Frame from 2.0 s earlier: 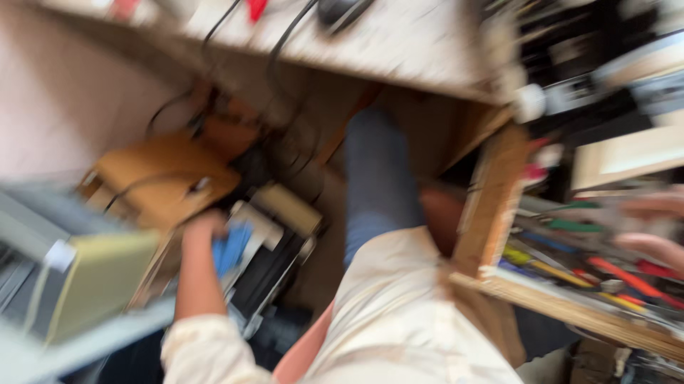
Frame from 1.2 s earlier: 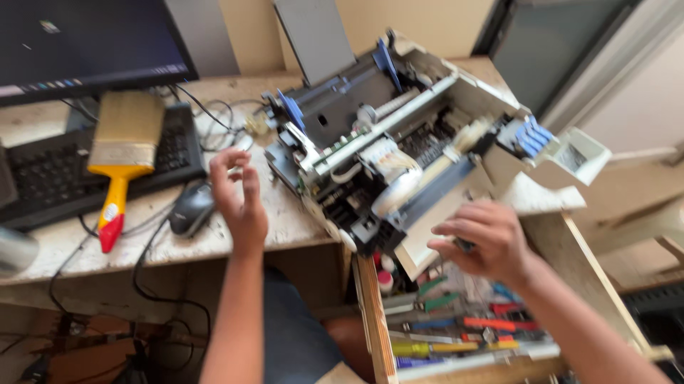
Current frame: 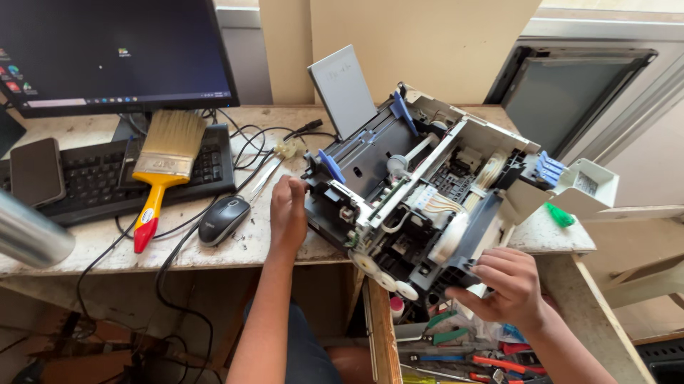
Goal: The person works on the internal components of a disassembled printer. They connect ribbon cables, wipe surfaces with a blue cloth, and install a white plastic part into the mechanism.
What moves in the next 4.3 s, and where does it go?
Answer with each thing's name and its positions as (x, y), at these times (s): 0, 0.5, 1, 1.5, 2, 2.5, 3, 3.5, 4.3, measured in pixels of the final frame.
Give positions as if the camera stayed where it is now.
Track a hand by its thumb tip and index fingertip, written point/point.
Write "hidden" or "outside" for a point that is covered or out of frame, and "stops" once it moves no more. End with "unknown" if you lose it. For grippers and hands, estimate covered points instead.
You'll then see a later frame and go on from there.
left hand: (293, 183)/(305, 193) (316, 216)/(308, 220) (324, 227)/(309, 230) (319, 226)/(307, 230) (309, 192)/(325, 194) (347, 215)/(345, 205) (352, 215)/(345, 208) (350, 216)/(343, 209) (348, 222)/(343, 213)
right hand: (453, 292)/(475, 277) (489, 285)/(501, 268) (506, 278)/(512, 270) (529, 273)/(522, 262) (475, 179)/(474, 171) (424, 156)/(400, 163) (424, 156)/(412, 165) (414, 186)/(400, 183) (423, 194)/(406, 193)

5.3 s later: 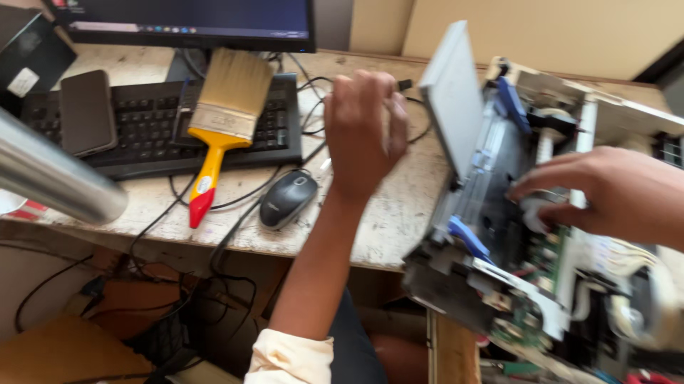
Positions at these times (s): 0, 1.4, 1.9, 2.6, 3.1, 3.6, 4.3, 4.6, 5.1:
small cream-white plastic part: hidden (554, 204) (556, 204) (531, 191) (535, 171) (530, 152) (540, 176) (550, 174) (540, 170)
left hand: (398, 106)/(392, 98) (591, 238)/(615, 222) (603, 258)/(595, 193) (572, 231)/(623, 193) (596, 228)/(608, 156) (561, 188)/(626, 133) (563, 210)/(619, 144) (567, 185)/(585, 123) (580, 180)/(573, 150)
right hand: (542, 221)/(509, 196) (606, 220)/(598, 204) (630, 208)/(643, 205) (614, 223)/(601, 193) (591, 249)/(614, 217) (617, 194)/(621, 179) (570, 216)/(602, 173) (584, 199)/(588, 160) (572, 187)/(580, 164)

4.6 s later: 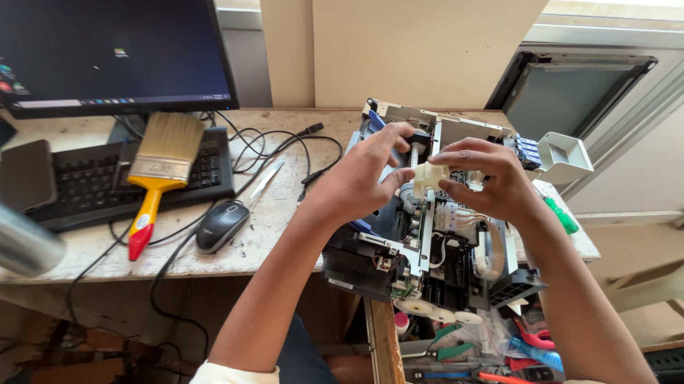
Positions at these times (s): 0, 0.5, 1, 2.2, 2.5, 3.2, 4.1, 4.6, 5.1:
small cream-white plastic part: (430, 176) (419, 169) (411, 173) (413, 166) (413, 170) (417, 177) stops
left hand: (414, 175)/(413, 132) (414, 169)/(410, 151) (411, 168)/(409, 153) (397, 214)/(403, 199) (399, 215)/(406, 200) (397, 217)/(405, 200) (394, 219)/(407, 199) (394, 218)/(404, 194) (393, 218)/(405, 191)
right hand: (440, 186)/(431, 158) (434, 179)/(434, 163) (423, 184)/(434, 177) (425, 171)/(412, 152) (426, 178)/(409, 161) (426, 188)/(403, 174) (424, 190)/(401, 170) (429, 194)/(405, 173) (420, 191)/(401, 171)

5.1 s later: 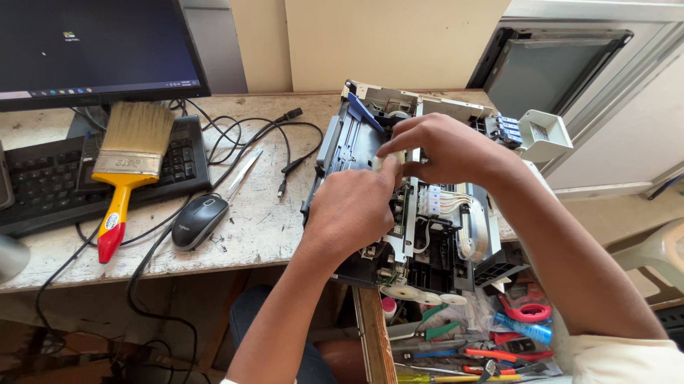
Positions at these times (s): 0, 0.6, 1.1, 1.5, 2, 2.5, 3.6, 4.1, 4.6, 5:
left hand: (372, 202)/(384, 175) (376, 202)/(383, 174) (376, 199)/(380, 153) (375, 201)/(383, 155) (377, 202)/(382, 154) (377, 205)/(387, 155) (377, 196)/(382, 176) (379, 197)/(386, 179) (374, 130)/(377, 130) (394, 152)/(380, 156)
right hand: (399, 174)/(379, 154) (399, 172)/(387, 152) (405, 147)/(395, 148) (406, 152)/(383, 151) (401, 158)/(382, 152) (403, 168)/(382, 146) (404, 182)/(387, 152) (410, 180)/(403, 156) (410, 174)/(404, 151) (404, 171)/(394, 142)

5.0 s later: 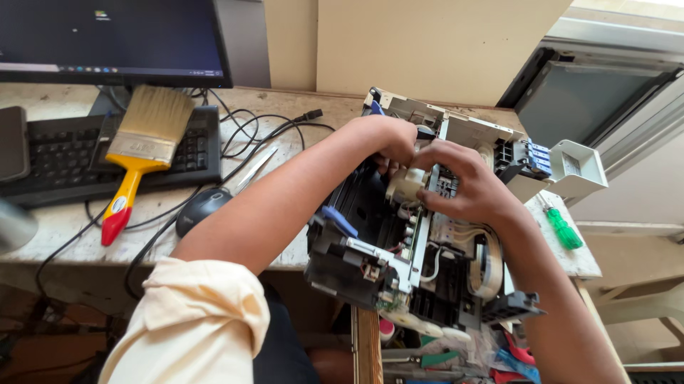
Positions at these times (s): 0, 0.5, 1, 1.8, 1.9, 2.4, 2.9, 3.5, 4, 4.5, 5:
small cream-white plastic part: (407, 186) (410, 193) (408, 196) (412, 196) (412, 197) (411, 195) (411, 194) (414, 196) (420, 194) stops
left hand: (412, 171)/(397, 173) (411, 175)/(399, 181) (414, 177)/(402, 181) (421, 182)/(404, 183) (420, 181)/(403, 182) (415, 175)/(401, 181) (421, 160)/(406, 169) (436, 153)/(425, 152) (410, 201)/(411, 184) (399, 199)/(412, 188) (406, 203)/(408, 192)
right hand: (423, 196)/(415, 164) (417, 193)/(418, 179) (416, 202)/(417, 187) (420, 200)/(413, 181) (421, 202)/(417, 187) (421, 200)/(422, 186) (419, 200)/(417, 184) (445, 174)/(442, 167) (447, 176)/(444, 170) (447, 178)/(445, 170) (443, 180)/(441, 169)

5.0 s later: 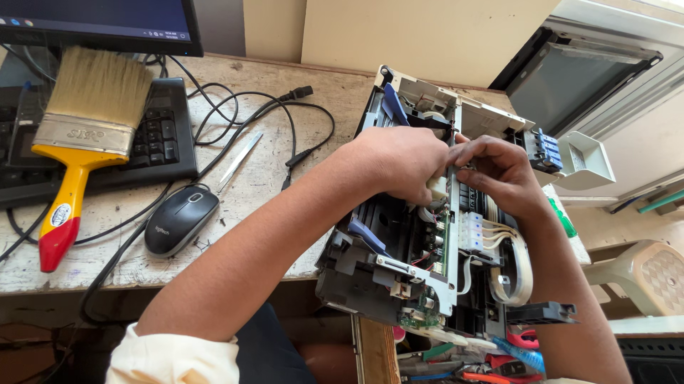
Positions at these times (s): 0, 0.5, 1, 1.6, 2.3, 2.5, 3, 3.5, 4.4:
small cream-white plastic part: (436, 190) (437, 191) (437, 193) (435, 192) (435, 190) (435, 189) (424, 183) (431, 187) (418, 190)
left hand: (424, 204)/(424, 190) (421, 199)/(427, 186) (416, 199)/(421, 187) (420, 203)/(427, 190) (415, 198)/(419, 188) (418, 191)/(418, 186) (405, 164)/(412, 161) (409, 173)/(411, 161) (423, 200)/(430, 175)
right hand: (461, 177)/(461, 164) (463, 171)/(464, 163) (460, 170)/(463, 165) (460, 173)/(463, 167) (459, 177)/(460, 167) (460, 176)/(461, 169) (463, 181)/(445, 169) (465, 164)/(438, 159) (463, 169)/(455, 159)

